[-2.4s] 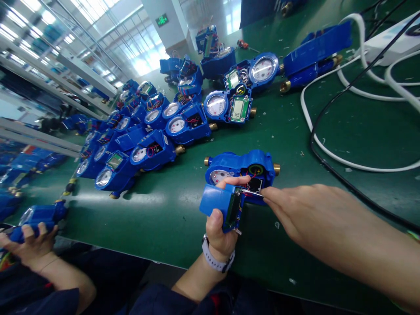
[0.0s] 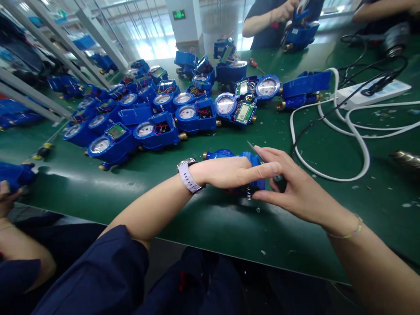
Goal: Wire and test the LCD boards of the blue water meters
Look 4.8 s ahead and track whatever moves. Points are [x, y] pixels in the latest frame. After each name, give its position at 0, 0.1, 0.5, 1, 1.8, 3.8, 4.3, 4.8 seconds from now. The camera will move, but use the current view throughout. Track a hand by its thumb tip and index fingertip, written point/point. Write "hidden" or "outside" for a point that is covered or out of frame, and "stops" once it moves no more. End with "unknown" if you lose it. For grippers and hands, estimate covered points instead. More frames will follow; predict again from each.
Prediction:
LCD board in blue plastic tray: [255, 174] [261, 174] [274, 183] [254, 204] [248, 203] [249, 197] stops
screwdriver with dark green handle: [269, 166] [274, 167] [292, 205] [270, 231] [272, 234] hidden hidden [258, 234]
left hand: [249, 135]/[243, 142] [264, 144]/[254, 152] [249, 181]/[258, 201] [231, 174]/[268, 189] [242, 178]/[267, 190] [231, 180]/[259, 183] [233, 181]/[257, 186] [230, 181]/[254, 184]
right hand: [253, 190]/[250, 153] [256, 186]/[257, 153] [282, 185]/[282, 188] [256, 215]/[250, 213] [285, 256]/[271, 234] unknown

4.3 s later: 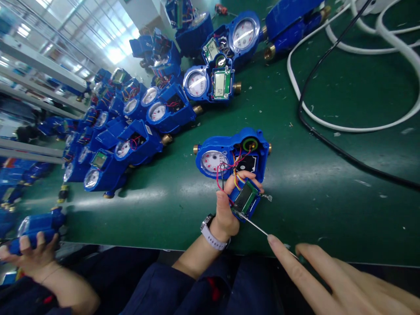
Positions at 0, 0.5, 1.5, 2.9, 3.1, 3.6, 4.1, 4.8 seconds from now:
LCD board in blue plastic tray: [245, 199] [245, 199] [247, 208] [243, 205] stops
screwdriver with dark green handle: hidden [270, 239] [263, 241] [264, 241] [264, 240] [264, 245] [268, 243] [264, 245]
left hand: [216, 189]/[255, 178] [214, 189]/[251, 177] [214, 194]/[254, 183] [212, 194]/[248, 180] [211, 194]/[248, 180] [214, 197]/[249, 181] stops

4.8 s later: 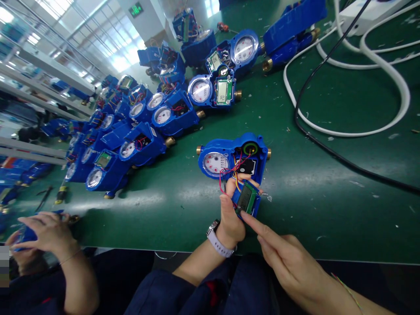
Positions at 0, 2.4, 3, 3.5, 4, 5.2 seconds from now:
screwdriver with dark green handle: [265, 241] [273, 239] [272, 241] [267, 243] [276, 233] [279, 240]
right hand: [263, 238]/[241, 213] [298, 263]/[273, 235] [284, 249]/[256, 213] [270, 244]/[238, 214] [278, 233]/[253, 204] [305, 260]/[254, 223]

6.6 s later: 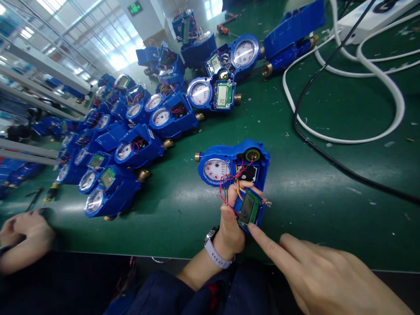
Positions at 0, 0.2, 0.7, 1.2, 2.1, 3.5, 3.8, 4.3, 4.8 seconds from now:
screwdriver with dark green handle: [280, 252] [278, 253] [271, 246] [267, 245] [264, 247] [278, 252] [272, 227] [268, 225] [266, 224]
left hand: [220, 204]/[252, 188] [221, 205]/[252, 189] [221, 205]/[252, 188] [216, 203]/[250, 188] [216, 203]/[250, 187] [209, 198]/[249, 184] [211, 198]/[250, 184] stops
right hand: [304, 265]/[251, 226] [301, 267]/[251, 229] [263, 243]/[242, 228] [270, 243]/[239, 226] [253, 241]/[233, 221] [302, 261]/[267, 242] [311, 239]/[264, 224] [289, 233]/[269, 237] [263, 226]/[267, 238]

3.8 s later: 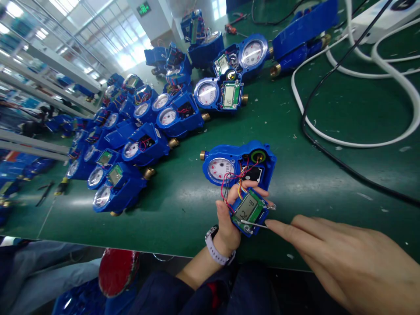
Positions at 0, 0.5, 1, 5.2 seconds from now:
right hand: [318, 244]/[270, 226] [295, 237]/[274, 240] [268, 228]/[271, 240] unknown

